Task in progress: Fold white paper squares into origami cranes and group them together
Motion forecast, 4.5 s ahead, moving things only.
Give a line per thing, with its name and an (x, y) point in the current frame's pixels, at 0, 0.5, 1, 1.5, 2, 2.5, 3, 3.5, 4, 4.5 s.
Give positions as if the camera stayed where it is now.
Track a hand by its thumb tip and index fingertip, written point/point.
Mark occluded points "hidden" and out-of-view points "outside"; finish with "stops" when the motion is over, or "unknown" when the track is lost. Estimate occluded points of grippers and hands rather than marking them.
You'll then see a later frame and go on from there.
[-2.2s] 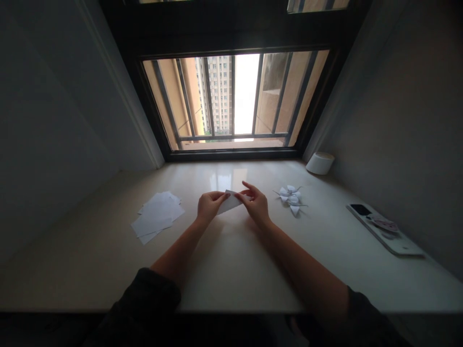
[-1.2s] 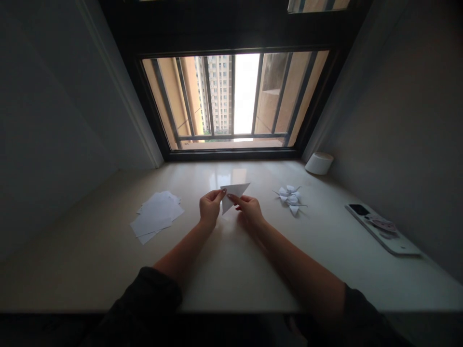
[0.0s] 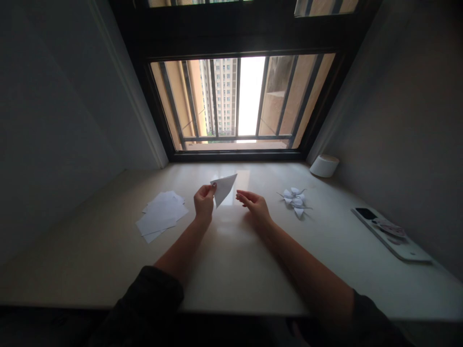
white folded paper square: (223, 188) (234, 194) (238, 188) (240, 191) (236, 189) (239, 189) (244, 183) (239, 186) (237, 186) (245, 183)
left hand: (216, 184)/(216, 191) (228, 189)/(229, 194) (239, 198)/(238, 201) (241, 201)/(240, 202) (237, 199)/(235, 202) (236, 198)/(235, 200) (236, 195)/(233, 190) (237, 196)/(236, 196) (226, 189)/(226, 190) (208, 181)/(209, 183)
right hand: (239, 196)/(237, 194) (238, 197)/(238, 202) (242, 195)/(242, 200) (252, 188)/(251, 190) (266, 183)/(262, 184) (244, 192)/(245, 199) (248, 191)/(248, 195) (241, 196)/(242, 200) (241, 196)/(240, 200) (249, 191)/(249, 195)

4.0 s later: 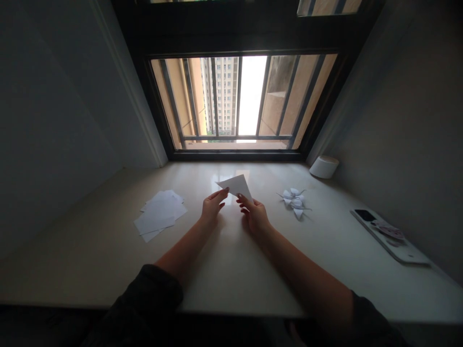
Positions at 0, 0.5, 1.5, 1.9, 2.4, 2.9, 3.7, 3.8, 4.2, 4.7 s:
white folded paper square: (237, 186) (245, 183) (232, 189) (237, 194) (234, 197) (226, 189) (229, 193) (229, 194) (230, 192) (231, 189)
left hand: (226, 189)/(226, 190) (208, 180)/(209, 182) (227, 189)/(227, 189) (234, 195)/(232, 194) (231, 192)/(232, 194) (215, 183)/(216, 185) (217, 191)/(218, 181) (218, 190)/(222, 186) (217, 195)/(218, 185) (217, 190)/(216, 188)
right hand: (241, 196)/(240, 200) (249, 191)/(248, 195) (245, 192)/(253, 184) (242, 195)/(243, 193) (243, 194)/(243, 194) (237, 204)/(234, 198) (242, 199)/(241, 194) (243, 198)/(242, 194) (247, 196)/(245, 192) (248, 195)/(247, 191)

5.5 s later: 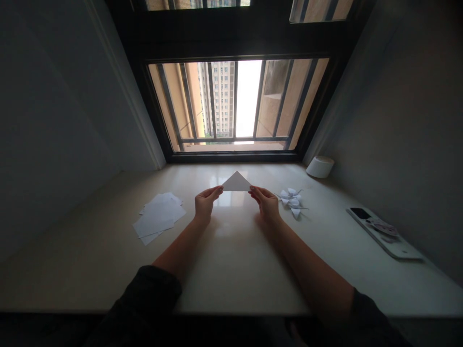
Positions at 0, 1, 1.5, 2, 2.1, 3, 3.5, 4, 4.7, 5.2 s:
white folded paper square: (237, 183) (232, 196) (234, 199) (235, 200) (235, 201) (233, 194) (239, 198) (234, 195) (231, 196) (235, 192)
left hand: (222, 189)/(220, 187) (230, 194)/(228, 187) (233, 197)/(232, 190) (233, 198)/(232, 190) (234, 198)/(232, 191) (227, 192)/(225, 189) (231, 196)/(231, 194) (228, 192)/(229, 194) (227, 191)/(227, 195) (238, 201)/(238, 203)
right hand: (252, 188)/(253, 188) (242, 195)/(242, 187) (241, 195)/(241, 191) (241, 195)/(241, 191) (242, 195)/(241, 191) (236, 198)/(238, 195) (237, 197)/(237, 200) (235, 198)/(235, 202) (235, 199)/(238, 207) (240, 196)/(240, 202)

